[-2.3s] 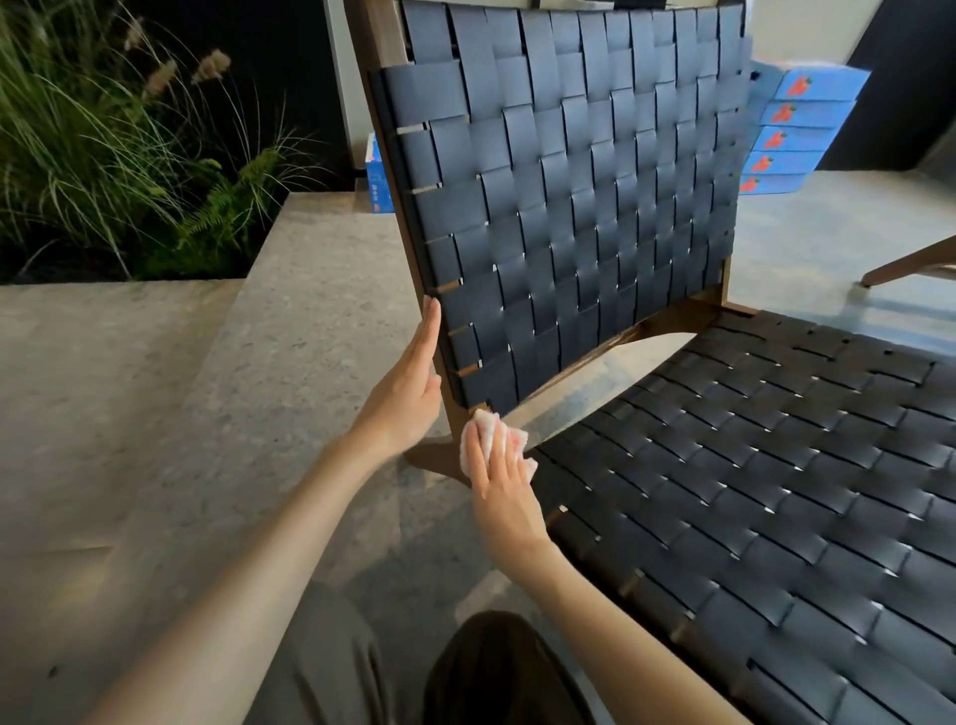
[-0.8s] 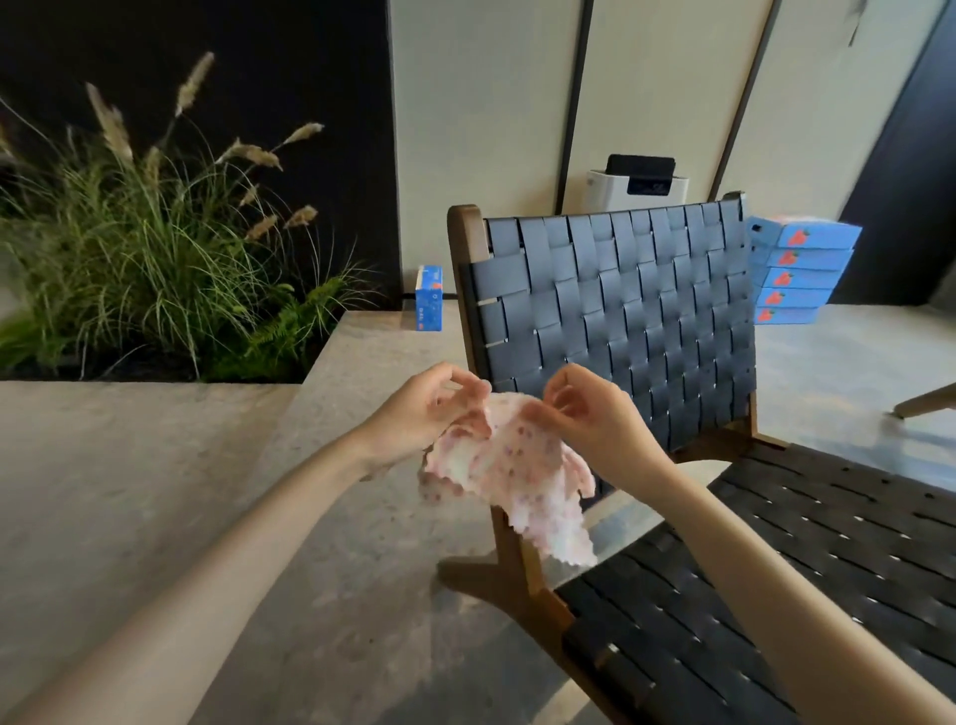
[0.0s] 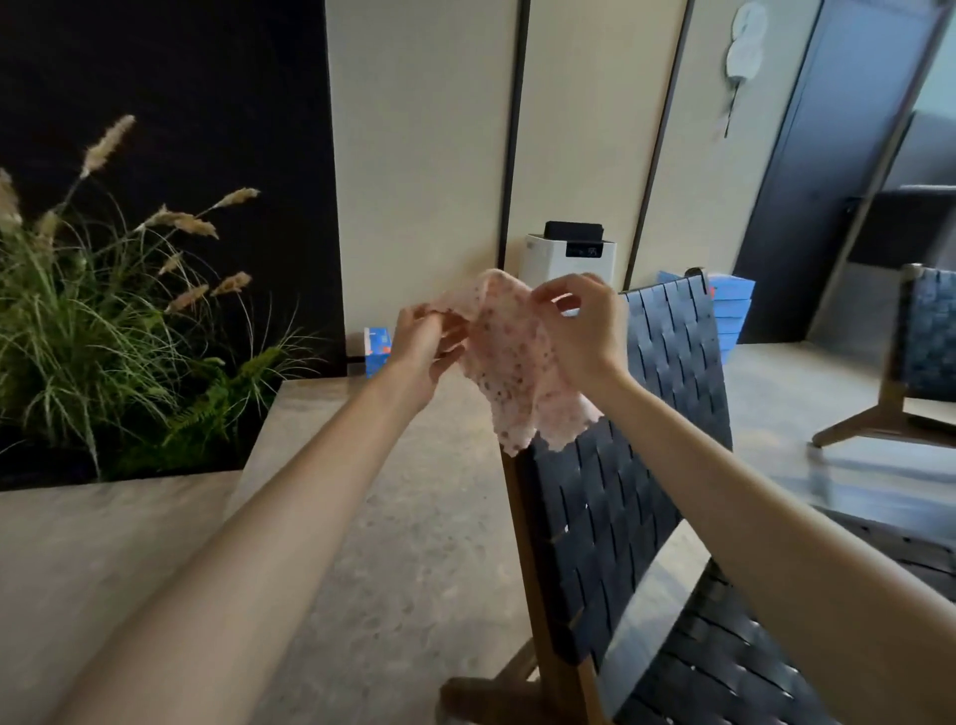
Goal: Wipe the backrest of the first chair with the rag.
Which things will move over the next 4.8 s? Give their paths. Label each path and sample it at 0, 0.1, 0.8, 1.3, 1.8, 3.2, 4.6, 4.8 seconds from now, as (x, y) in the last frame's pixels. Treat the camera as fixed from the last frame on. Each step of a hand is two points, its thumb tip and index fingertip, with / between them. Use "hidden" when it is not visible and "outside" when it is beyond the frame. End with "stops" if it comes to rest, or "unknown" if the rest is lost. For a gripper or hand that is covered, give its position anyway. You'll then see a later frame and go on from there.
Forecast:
pink patterned rag: (515, 359) (505, 349) (499, 348) (486, 335) (495, 398) (538, 592) outside outside
left hand: (451, 323)/(449, 307) (482, 310)/(477, 270) (488, 395)/(485, 363) (478, 335)/(492, 346) (488, 431)/(496, 444) (520, 590)/(519, 551) outside outside/(581, 724)
right hand: (541, 303)/(529, 298) (532, 299)/(512, 293) (505, 402)/(521, 341) (502, 341)/(494, 303) (504, 423)/(503, 368) (552, 599)/(556, 588) (614, 717)/(606, 703) outside

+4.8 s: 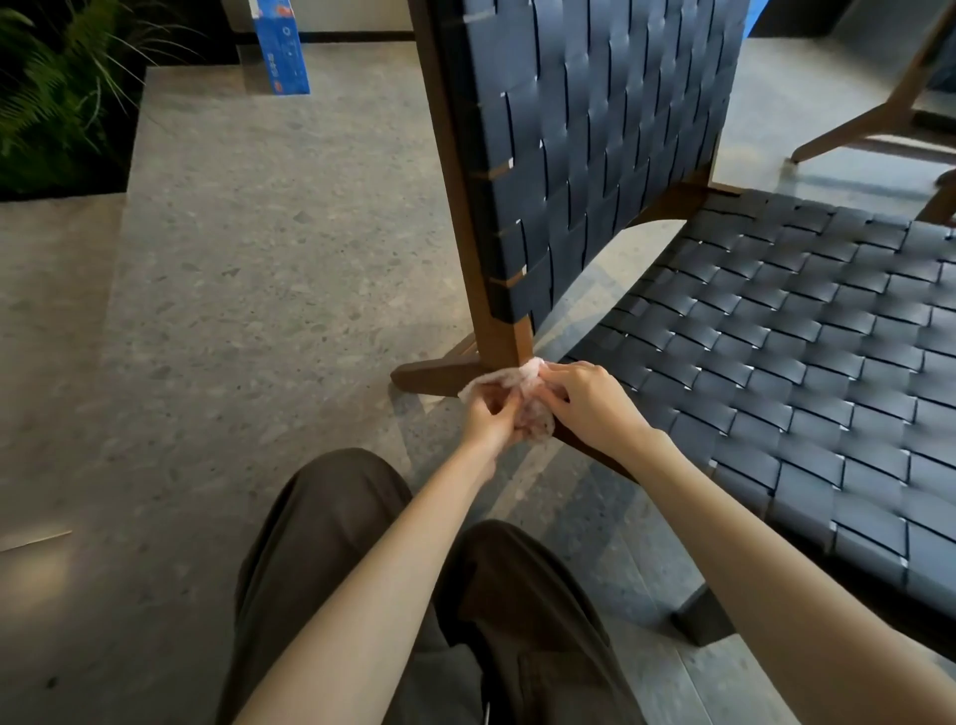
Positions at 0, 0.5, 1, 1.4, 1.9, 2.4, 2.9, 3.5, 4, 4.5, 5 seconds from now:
pink patterned rag: (523, 396) (612, 444) (902, 601) outside outside outside (784, 578) (777, 581) (739, 598) (690, 630) (757, 590)
left hand: (520, 386)/(515, 380) (621, 443)/(617, 426) (916, 606)/(920, 560) outside outside outside (759, 563)/(744, 538) (785, 588)/(767, 538) (734, 596)/(728, 593) (686, 621)/(679, 607) (745, 574)/(737, 573)
right hand: (532, 388)/(535, 391) (636, 469)/(622, 440) (918, 640)/(914, 591) outside outside outside (835, 610)/(861, 607) (787, 602)/(843, 582) (747, 612)/(798, 593) (701, 646)/(715, 612) (765, 611)/(797, 605)

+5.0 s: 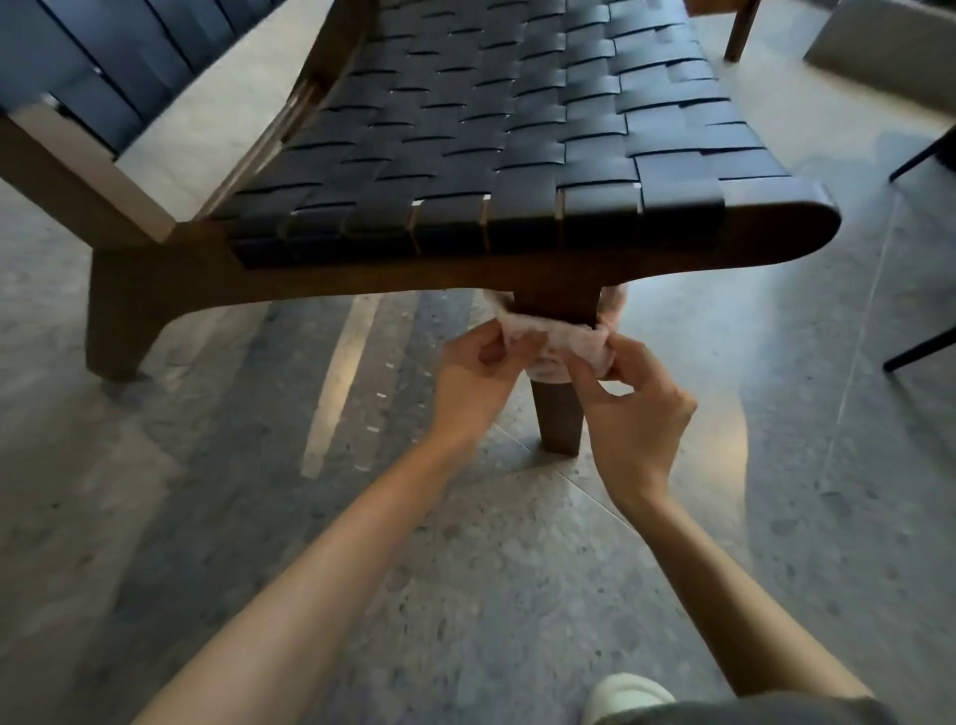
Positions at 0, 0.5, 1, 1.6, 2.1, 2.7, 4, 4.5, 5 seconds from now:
pink patterned rag: (556, 341) (457, 354) (468, 313) (316, 320) (174, 345) (98, 390) (122, 332) (115, 350) (117, 288)
left hand: (538, 332)/(534, 338) (434, 324)/(432, 331) (433, 306)/(438, 298) (286, 322)/(290, 311) (133, 327)/(117, 324) (36, 330)/outside (85, 310)/(108, 292) (84, 331)/(120, 319) (106, 294)/(100, 269)
right hand: (568, 354)/(596, 331) (491, 344)/(505, 330) (499, 318)/(493, 306) (341, 315)/(342, 301) (210, 370)/(245, 353) (133, 351)/(143, 356) (138, 371)/(145, 321) (129, 389)/(124, 358) (141, 324)/(146, 307)

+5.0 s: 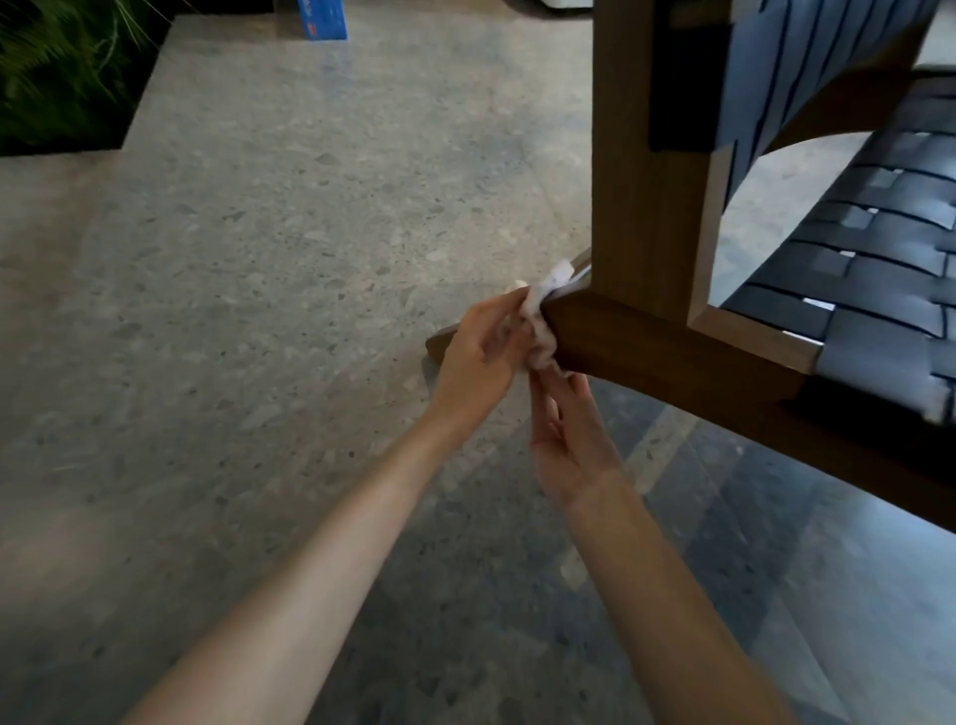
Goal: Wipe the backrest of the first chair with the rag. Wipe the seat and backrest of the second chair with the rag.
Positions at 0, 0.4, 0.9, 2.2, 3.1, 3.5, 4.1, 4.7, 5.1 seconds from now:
pink patterned rag: (539, 317) (543, 318) (454, 133) hidden hidden hidden hidden outside outside
left hand: (533, 322)/(538, 293) (539, 308)/(539, 298) (446, 124)/(431, 91) unknown
right hand: (538, 361)/(543, 341) (538, 371)/(533, 361) (505, 121)/(497, 138) unknown

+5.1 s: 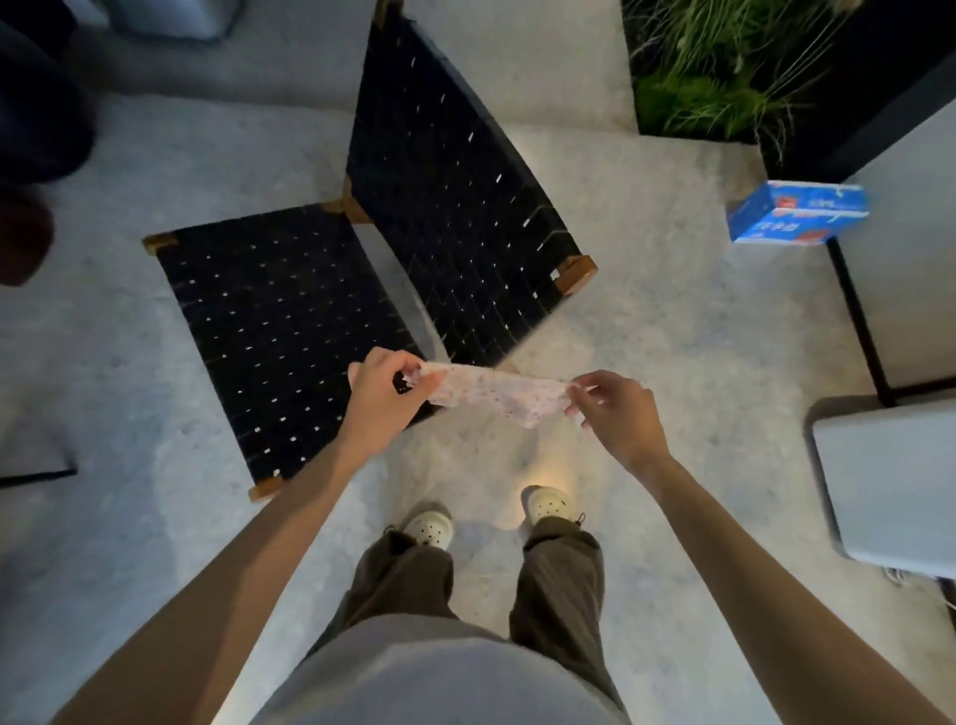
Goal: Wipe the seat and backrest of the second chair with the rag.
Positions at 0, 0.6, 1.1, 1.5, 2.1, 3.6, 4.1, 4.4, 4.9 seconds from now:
pink patterned rag: (499, 392) (569, 275) (568, 265) (568, 277) (570, 272) (527, 325) (483, 378) (470, 389) (466, 396)
left hand: (435, 374)/(427, 372) (531, 292)/(523, 296) (547, 284)/(541, 287) (542, 282)/(544, 278) (543, 284)/(545, 285) (490, 331)/(487, 334) (460, 373)/(458, 375) (448, 387)/(445, 386) (445, 385)/(440, 386)
right hand: (571, 382)/(568, 385) (619, 253)/(615, 245) (571, 268)/(582, 237) (564, 284)/(598, 257) (569, 287)/(599, 262) (520, 318)/(566, 296) (480, 381)/(512, 356) (463, 397)/(489, 363) (473, 383)/(475, 371)

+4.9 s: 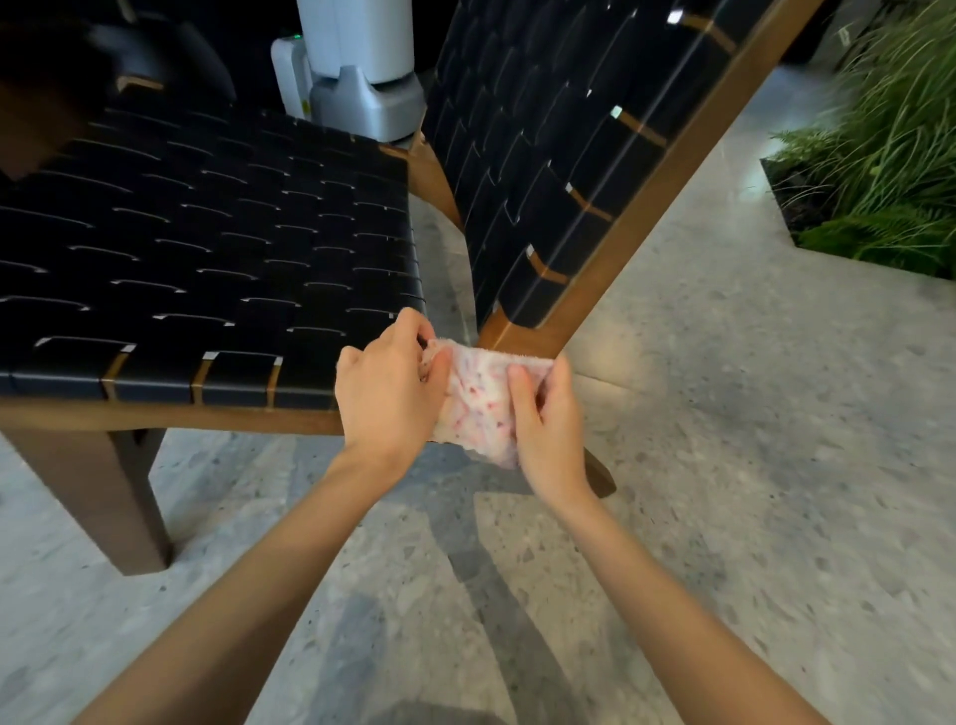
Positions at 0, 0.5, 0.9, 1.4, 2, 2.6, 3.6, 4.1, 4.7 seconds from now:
pink patterned rag: (482, 401) (493, 414) (503, 452) (506, 438) (540, 452) (590, 493) (436, 408) (357, 428) outside
left hand: (440, 340)/(427, 338) (470, 405)/(451, 363) (459, 466)/(448, 473) (464, 442)/(422, 456) (532, 452)/(525, 445) (577, 480)/(573, 488) (415, 437)/(417, 442) (313, 427)/(309, 449) outside
right hand: (511, 368)/(522, 357) (507, 417)/(500, 416) (531, 427)/(536, 388) (516, 428)/(533, 385) (554, 444)/(552, 411) (596, 479)/(593, 449) (474, 421)/(439, 376) (385, 420)/(373, 371) outside

